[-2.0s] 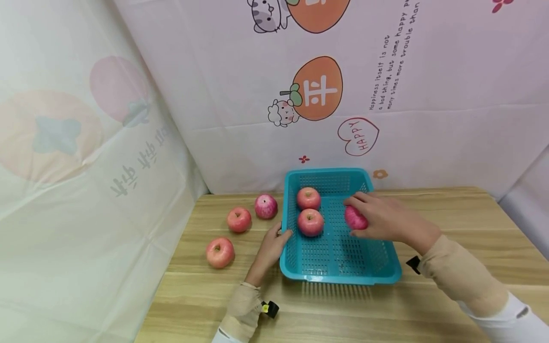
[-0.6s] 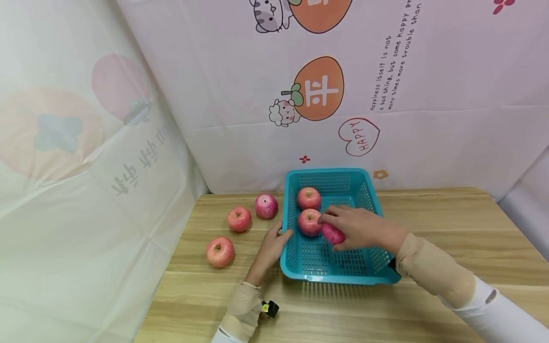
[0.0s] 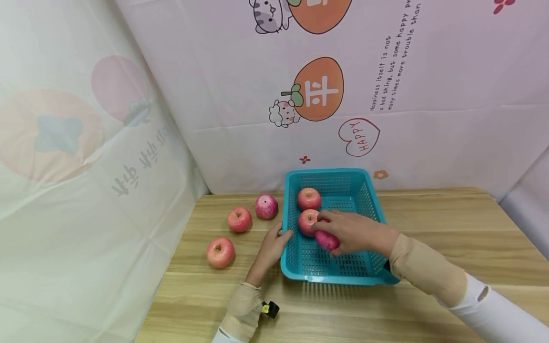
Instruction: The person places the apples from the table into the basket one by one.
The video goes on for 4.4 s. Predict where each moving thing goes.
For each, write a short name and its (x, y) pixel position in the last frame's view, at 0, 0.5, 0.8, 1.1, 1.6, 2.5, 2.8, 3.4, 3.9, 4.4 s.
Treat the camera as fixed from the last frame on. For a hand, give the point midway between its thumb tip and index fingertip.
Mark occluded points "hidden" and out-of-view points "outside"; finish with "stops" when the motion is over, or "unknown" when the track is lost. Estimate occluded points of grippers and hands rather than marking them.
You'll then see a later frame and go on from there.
large red onion: (329, 236) (324, 240) (323, 241) (320, 243) (317, 246) (315, 250) stops
right hand: (326, 243) (324, 244) (321, 245) (320, 249) (317, 251) (315, 256) (315, 258) stops

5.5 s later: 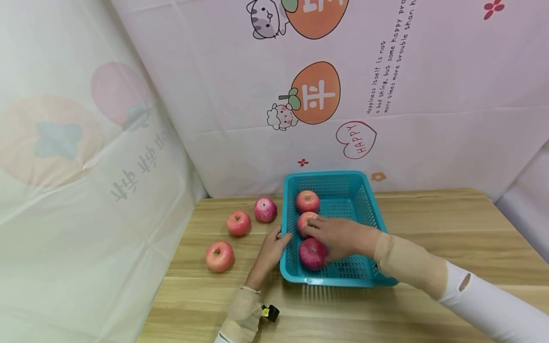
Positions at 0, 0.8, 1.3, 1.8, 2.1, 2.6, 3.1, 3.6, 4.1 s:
right hand: (318, 249) (330, 240) (336, 238) (344, 235) (351, 230) (367, 222) (377, 221) stops

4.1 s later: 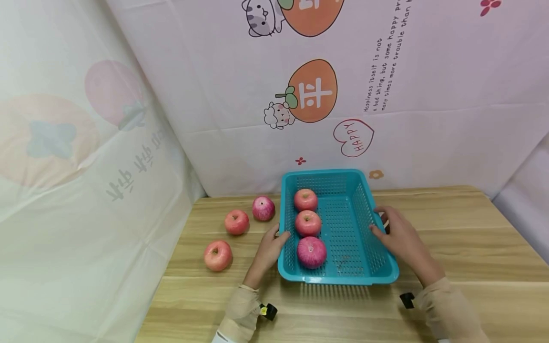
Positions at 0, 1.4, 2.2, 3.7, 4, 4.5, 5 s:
left hand: (294, 228) (293, 229) (284, 234) (236, 236) (230, 235) (228, 237) (231, 245)

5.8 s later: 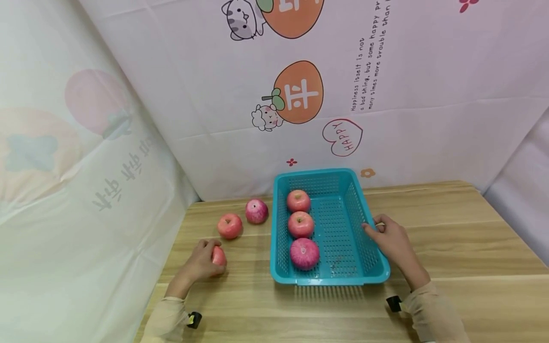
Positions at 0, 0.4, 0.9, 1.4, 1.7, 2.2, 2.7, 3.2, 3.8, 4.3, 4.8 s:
red apple: (213, 259) (213, 259) (213, 259) (213, 258) (214, 256) (215, 252) (218, 247) (224, 240) (228, 234) (234, 228) (238, 225)
left hand: (228, 257) (229, 257) (229, 258) (229, 257) (228, 255) (230, 251) (232, 244) (238, 238) (244, 233) (251, 227) (253, 223)

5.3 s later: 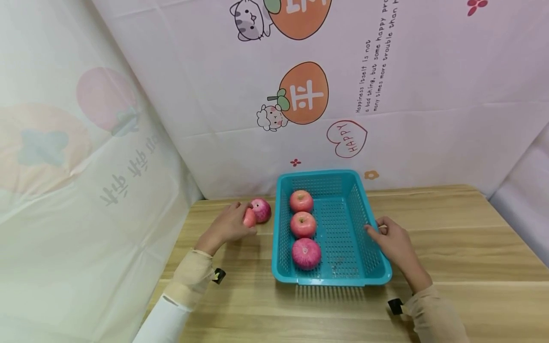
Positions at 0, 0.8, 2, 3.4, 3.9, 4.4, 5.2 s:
red apple: (244, 219) (250, 212) (260, 203) (280, 195) (287, 192) (297, 187) (309, 181)
left hand: (259, 217) (267, 210) (278, 202) (296, 194) (304, 192) (314, 188) (325, 181)

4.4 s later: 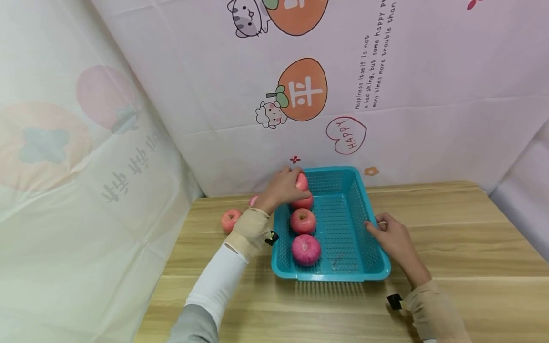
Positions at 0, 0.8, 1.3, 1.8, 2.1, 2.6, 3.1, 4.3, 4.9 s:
red apple: (297, 184) (308, 178) (312, 177) (316, 177) (319, 177) (323, 178) (326, 179) (331, 185) (332, 190)
left hand: (313, 185) (324, 178) (327, 177) (331, 177) (334, 177) (338, 178) (341, 177) (345, 183) (347, 188)

